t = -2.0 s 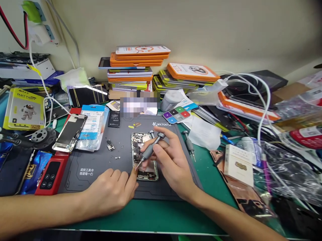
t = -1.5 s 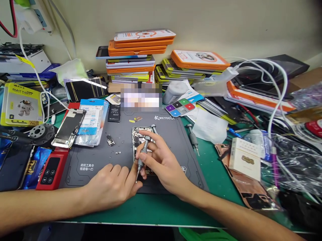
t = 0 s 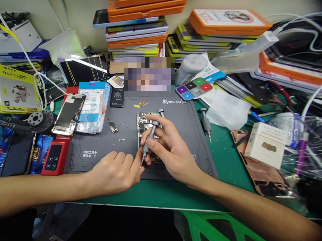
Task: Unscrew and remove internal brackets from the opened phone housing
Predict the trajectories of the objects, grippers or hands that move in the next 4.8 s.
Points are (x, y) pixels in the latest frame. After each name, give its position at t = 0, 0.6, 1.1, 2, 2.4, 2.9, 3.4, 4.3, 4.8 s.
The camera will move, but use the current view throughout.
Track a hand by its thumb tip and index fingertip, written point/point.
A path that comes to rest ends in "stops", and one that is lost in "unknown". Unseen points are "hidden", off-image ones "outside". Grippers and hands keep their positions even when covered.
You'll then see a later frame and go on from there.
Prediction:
gray precision screwdriver: (149, 141) (150, 141) (149, 141) (167, 125) (154, 132) (151, 134) (145, 137) stops
left hand: (141, 168)/(136, 158) (142, 168)/(140, 153) (142, 169)/(138, 154) (142, 169)/(141, 149) (143, 169)/(141, 150) (143, 169)/(140, 150) (142, 169)/(140, 151) (143, 168)/(141, 149) (143, 168)/(142, 149)
right hand: (148, 138)/(147, 119) (148, 136)/(146, 117) (146, 137)/(145, 119) (160, 133)/(180, 103) (150, 140)/(156, 120) (149, 141)/(151, 121) (143, 144)/(141, 126) (153, 138)/(142, 127) (154, 139)/(142, 128)

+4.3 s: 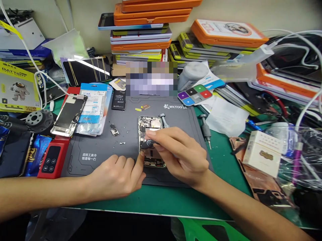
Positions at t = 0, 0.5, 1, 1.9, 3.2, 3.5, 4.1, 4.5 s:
gray precision screwdriver: (148, 143) (149, 142) (148, 142) (149, 141) (168, 128) (174, 125) (177, 124) (179, 124)
left hand: (143, 173)/(142, 153) (143, 173)/(143, 153) (143, 173)/(143, 153) (143, 174)/(144, 151) (141, 173)/(143, 152) (114, 155)/(123, 150) (122, 148)/(122, 151) (126, 147)/(126, 148)
right hand: (156, 143)/(147, 131) (157, 143)/(147, 133) (157, 143)/(147, 133) (157, 144)/(146, 129) (165, 133)/(181, 106) (169, 130)/(190, 103) (172, 127)/(195, 99) (173, 128)/(197, 101)

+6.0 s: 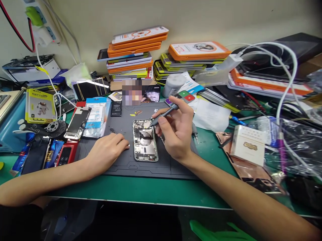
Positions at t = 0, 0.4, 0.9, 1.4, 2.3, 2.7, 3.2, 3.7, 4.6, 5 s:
gray precision screwdriver: (162, 116) (162, 117) (159, 118) (137, 136) (144, 126) (152, 128) (149, 133) stops
left hand: (128, 146)/(126, 145) (133, 144)/(130, 142) (138, 146)/(134, 146) (143, 172)/(145, 159) (142, 170)/(145, 163) (141, 160)/(146, 155) (141, 157)/(146, 157) (142, 158)/(148, 157) (143, 158)/(148, 159) (142, 155)/(146, 157)
right hand: (160, 120)/(169, 99) (160, 119)/(168, 99) (158, 121)/(165, 101) (139, 141)/(134, 138) (149, 126)/(150, 113) (154, 124)/(155, 108) (148, 134)/(151, 113) (148, 133)/(149, 114) (148, 133)/(148, 114) (148, 132)/(153, 114)

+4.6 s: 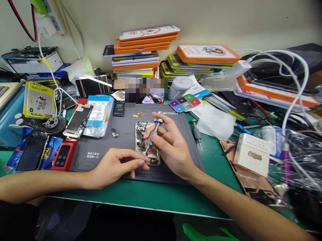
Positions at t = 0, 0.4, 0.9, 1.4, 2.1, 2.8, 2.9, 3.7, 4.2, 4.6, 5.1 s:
left hand: (145, 161)/(151, 162) (145, 158)/(148, 160) (142, 154)/(145, 157) (144, 156)/(147, 158) (143, 157)/(149, 158) (144, 159)/(149, 161) (144, 159)/(150, 161) (144, 159)/(149, 162) (145, 160)/(150, 162) (146, 162)/(152, 163) (133, 157)/(139, 149)
right hand: (153, 135)/(154, 115) (153, 135)/(159, 115) (155, 135)/(162, 116) (154, 134)/(158, 116) (152, 135)/(156, 117) (151, 136)/(155, 117) (151, 136)/(155, 117) (151, 137)/(155, 119) (151, 137)/(155, 119) (155, 131)/(156, 115) (151, 141)/(159, 123)

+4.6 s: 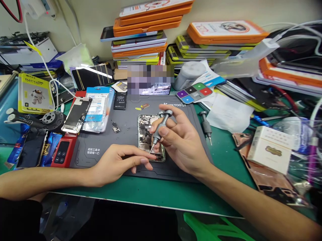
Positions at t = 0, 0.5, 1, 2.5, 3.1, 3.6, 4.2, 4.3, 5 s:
gray precision screwdriver: (160, 130) (163, 129) (156, 132) (150, 137) (151, 135) (151, 134) (151, 136) (151, 137) (153, 134)
left hand: (149, 159)/(156, 160) (135, 153)/(141, 145) stops
right hand: (160, 126)/(161, 107) (155, 136)/(165, 116) (150, 139)/(155, 122) (156, 139)/(147, 128) (158, 137)/(148, 125) (160, 135)/(148, 124) (162, 135)/(149, 125) (162, 134)/(149, 125) (155, 136)/(149, 124)

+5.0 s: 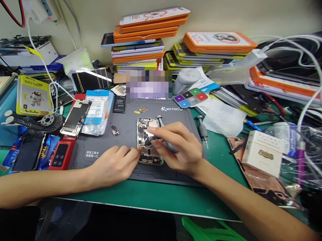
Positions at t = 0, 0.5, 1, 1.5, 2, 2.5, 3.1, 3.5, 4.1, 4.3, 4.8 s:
gray precision screwdriver: (152, 138) (151, 139) (152, 137) (161, 134) (161, 142) (162, 142) (159, 141) (159, 141) (151, 139) (151, 137) (149, 137)
left hand: (133, 158)/(139, 148) (133, 157)/(139, 148) (139, 172)/(144, 166) (147, 167)/(149, 172) (148, 170)/(152, 173) (149, 168)/(153, 170) (148, 169)/(152, 171) (149, 170)/(152, 170) (149, 180)/(154, 181) (149, 181)/(153, 182) (149, 182)/(153, 183)
right hand: (154, 140)/(149, 128) (151, 142)/(149, 128) (151, 142)/(148, 127) (162, 131)/(165, 110) (158, 145)/(164, 120) (159, 147)/(166, 121) (158, 143)/(161, 121) (157, 142)/(159, 120) (147, 145)/(151, 127) (147, 144)/(151, 125) (146, 144)/(149, 125)

